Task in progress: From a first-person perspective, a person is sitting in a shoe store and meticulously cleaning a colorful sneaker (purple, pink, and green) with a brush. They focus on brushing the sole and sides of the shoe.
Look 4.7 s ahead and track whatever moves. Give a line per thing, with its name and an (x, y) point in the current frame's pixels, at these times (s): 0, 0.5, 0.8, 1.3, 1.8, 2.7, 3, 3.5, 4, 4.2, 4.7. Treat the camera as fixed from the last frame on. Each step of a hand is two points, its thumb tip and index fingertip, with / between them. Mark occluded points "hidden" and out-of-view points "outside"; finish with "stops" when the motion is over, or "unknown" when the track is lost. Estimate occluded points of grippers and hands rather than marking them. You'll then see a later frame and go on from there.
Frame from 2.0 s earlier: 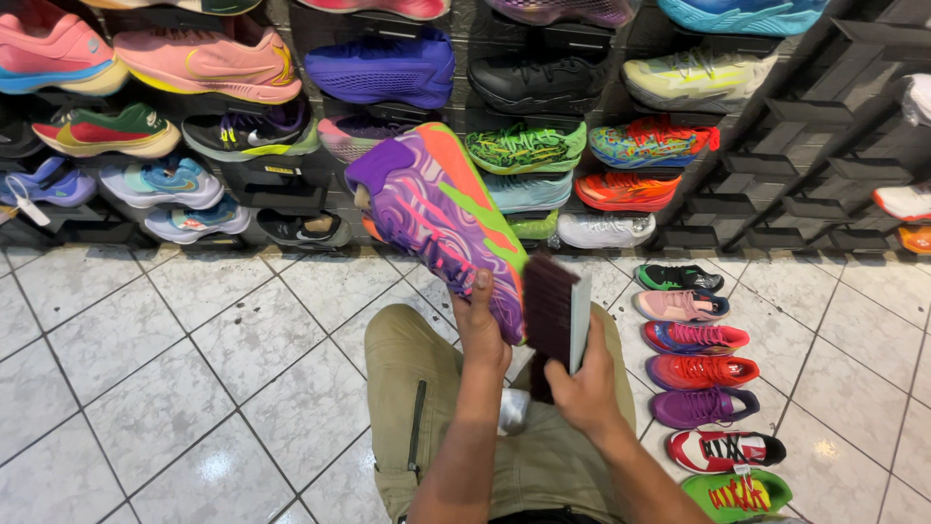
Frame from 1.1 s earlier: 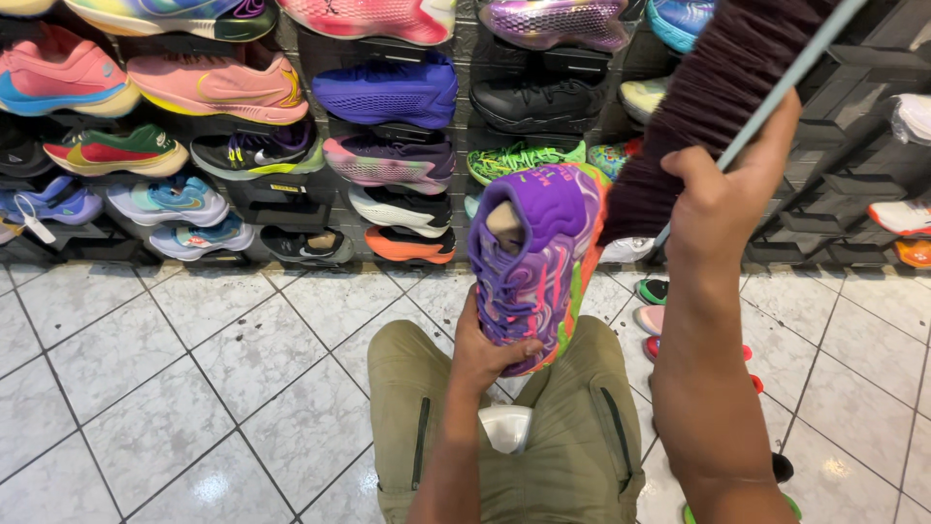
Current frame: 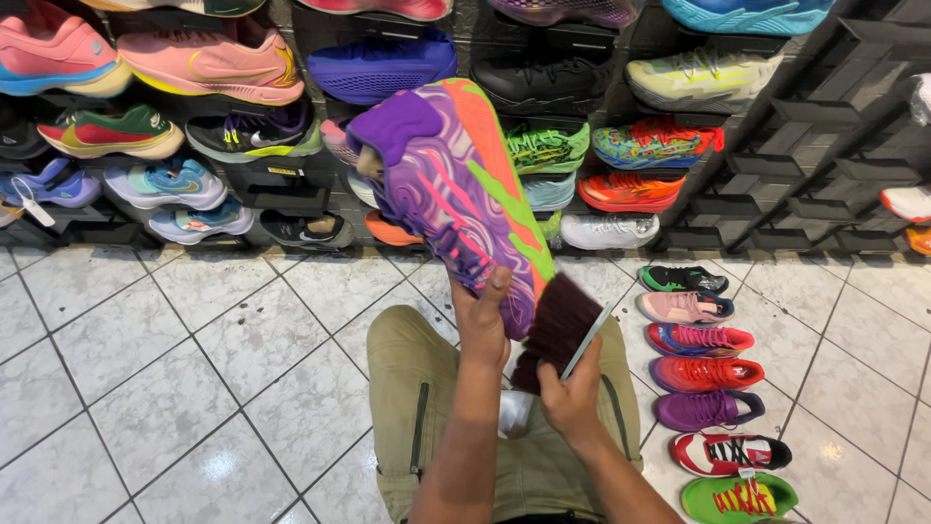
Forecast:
purple, pink and green sneaker: (454, 201) (429, 198) (459, 176) (476, 255) (457, 273) (464, 282) (466, 286) (469, 283) (417, 266) (430, 263) (420, 264)
hand brush with dark bristles: (561, 335) (585, 332) (596, 331) (620, 323) (576, 355) (575, 353) (554, 372) (515, 427) (574, 358) (539, 351) (573, 325)
left hand: (507, 278)/(465, 242) (503, 295)/(477, 242) (510, 270)/(479, 213) (428, 281)/(509, 245) (421, 292)/(470, 255) (434, 293)/(500, 263) (446, 284)/(525, 264) (425, 293)/(487, 269) (444, 300)/(424, 283) (476, 302)/(460, 297) (464, 301)/(408, 294)
right hand: (549, 365)/(565, 340) (575, 361)/(591, 328) (584, 361)/(599, 330) (602, 367)/(626, 331) (560, 383)/(567, 354) (568, 394)/(570, 361) (562, 423)/(552, 382) (552, 454)/(537, 422) (614, 398)/(598, 363) (586, 399)/(569, 357) (602, 362)/(595, 340)

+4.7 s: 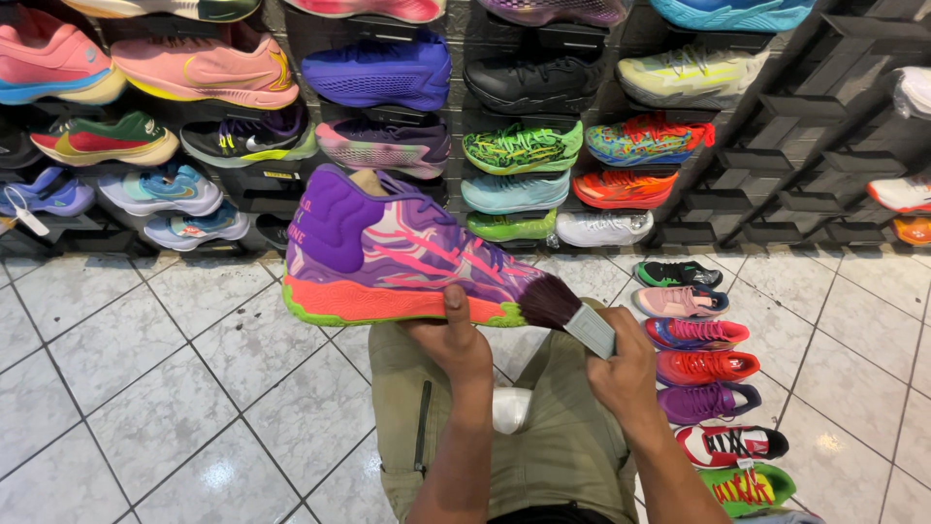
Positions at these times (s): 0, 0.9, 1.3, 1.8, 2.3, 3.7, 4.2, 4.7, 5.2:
purple, pink and green sneaker: (415, 258) (470, 289) (481, 307) (465, 316) (484, 333) (476, 286) (451, 252) (491, 255) (502, 275)
hand brush with dark bristles: (567, 314) (549, 371) (562, 322) (555, 375) (578, 231) (573, 373) (565, 385) (553, 315) (640, 125)
left hand: (459, 293)/(403, 288) (474, 298)/(517, 276) (475, 296)/(517, 268) (452, 314)/(471, 292) (490, 320)/(551, 340) (443, 292)/(482, 271) (438, 294)/(412, 269) (513, 290)/(442, 266) (519, 304)/(449, 275)
right hand: (597, 351)/(590, 329) (554, 409)/(544, 371) (565, 370)/(569, 353) (570, 378)/(575, 320) (581, 228)/(601, 181) (565, 369)/(570, 315) (581, 400)/(581, 337) (557, 327)/(574, 264) (600, 173)/(689, 118)

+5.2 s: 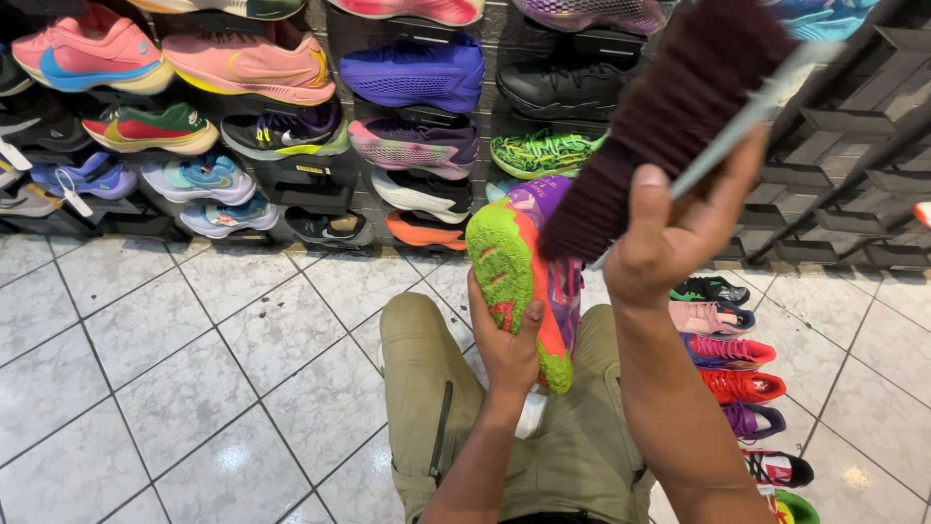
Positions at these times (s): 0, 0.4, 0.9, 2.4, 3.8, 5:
purple, pink and green sneaker: (527, 277) (516, 276) (499, 268) (499, 248) (530, 288) (563, 305)
hand brush with dark bristles: (681, 131) (606, 163) (553, 250) (573, 378) (632, 319) (647, 310)
left hand: (543, 306)/(473, 274) (540, 306)/(471, 275) (527, 296)/(450, 275) (504, 303)/(466, 271) (554, 313)/(491, 273) (570, 354)/(521, 286)
right hand: (636, 178)/(733, 125) (587, 219)/(664, 165) (561, 288)/(594, 229) (600, 394)/(609, 340) (636, 328)/(667, 283) (667, 313)/(658, 267)

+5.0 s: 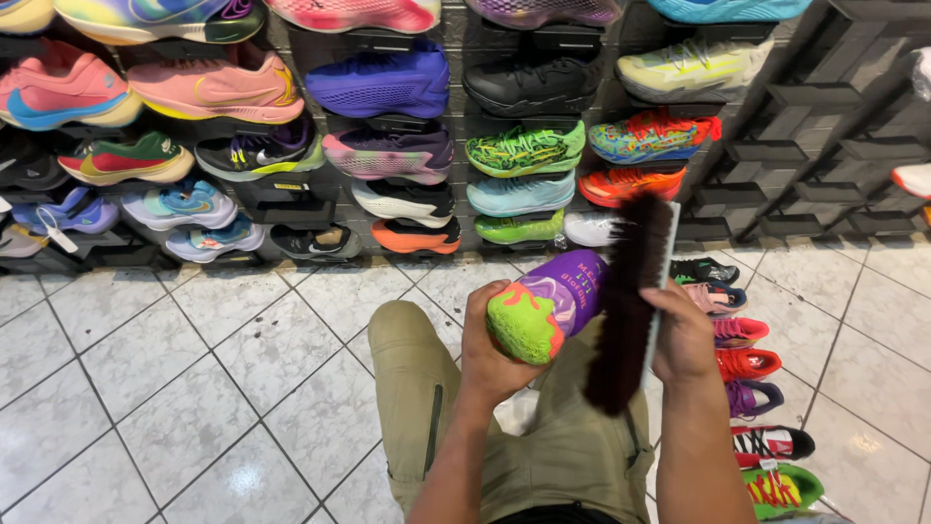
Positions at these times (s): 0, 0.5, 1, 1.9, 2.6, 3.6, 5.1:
purple, pink and green sneaker: (545, 306) (507, 301) (509, 276) (486, 266) (508, 235) (501, 308) (511, 366)
hand brush with dark bristles: (633, 303) (579, 299) (610, 314) (616, 326) (603, 364) (604, 351) (602, 247)
left hand: (557, 353)/(502, 290) (536, 344)/(488, 274) (473, 294)/(501, 277) (498, 317)/(444, 284) (543, 354)/(467, 275) (488, 327)/(485, 288) (452, 332)/(494, 310)
right hand: (652, 304)/(640, 259) (589, 324)/(590, 278) (610, 348)/(613, 298) (619, 356)/(634, 334) (614, 381)/(623, 346) (612, 367)/(609, 329) (609, 265)/(616, 247)

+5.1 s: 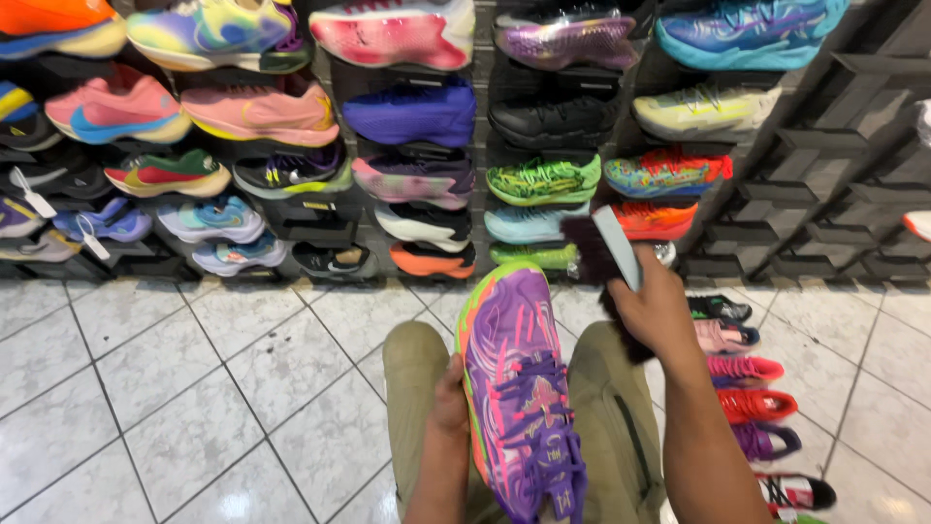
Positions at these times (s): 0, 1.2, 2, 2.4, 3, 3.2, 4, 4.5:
purple, pink and green sneaker: (519, 390) (485, 230) (458, 242) stops
hand brush with dark bristles: (611, 277) (584, 282) (562, 275) (518, 270) (515, 279) (550, 267) (546, 273) (570, 266)
left hand: (463, 353)/(504, 334) (434, 221)/(460, 209) (466, 246)/(459, 240) (479, 255)/(458, 249) (464, 255)/(452, 246) (467, 259)/(449, 244) (475, 257)/(465, 245) (473, 255)/(459, 244)
right hand: (617, 294)/(624, 277) (579, 272)/(587, 254) (560, 266)/(581, 249) (522, 312)/(534, 264) (519, 317)/(534, 271) (541, 294)/(569, 257) (536, 300)/(563, 258) (553, 287)/(586, 254)

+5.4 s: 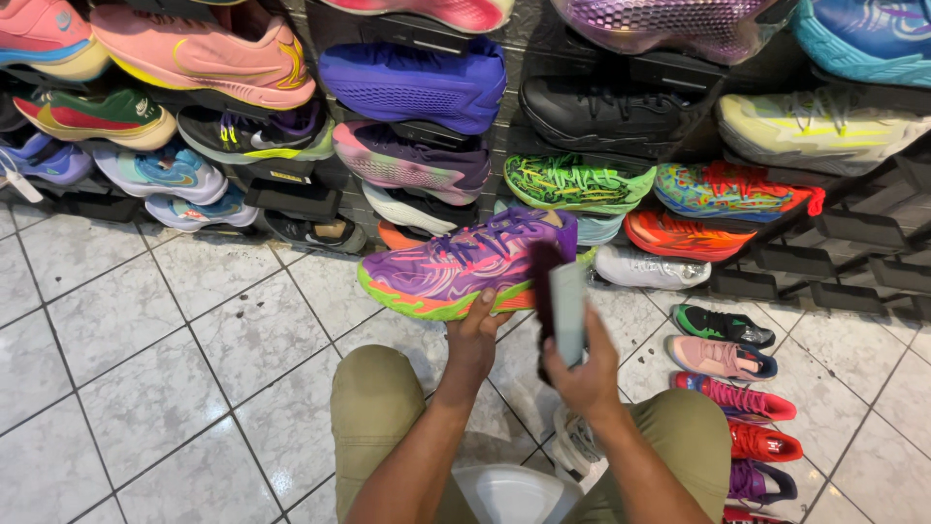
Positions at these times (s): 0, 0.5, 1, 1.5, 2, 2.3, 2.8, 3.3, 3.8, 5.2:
purple, pink and green sneaker: (468, 266) (473, 268) (469, 264) (466, 267) (456, 261) (454, 263) (463, 268) (482, 288) (492, 307) (497, 358)
hand brush with dark bristles: (559, 309) (521, 337) (598, 306) (607, 303) (532, 394) (512, 473) (496, 499) (493, 489) (495, 481) (616, 275)
left hand: (495, 293)/(472, 268) (498, 291)/(480, 266) (499, 286)/(470, 261) (496, 287)/(468, 261) (487, 283)/(462, 248) (475, 287)/(447, 250) (481, 295)/(459, 259) (500, 313)/(481, 276) (463, 277)/(490, 268) (469, 311)/(514, 304)
right hand: (543, 348)/(580, 302) (531, 379)/(542, 323) (592, 328)/(623, 278) (600, 311)/(631, 277) (528, 380)/(531, 373) (505, 474)/(508, 466) outside/(502, 473) (471, 475)/(482, 440) (482, 479)/(486, 437) (606, 268)/(623, 237)

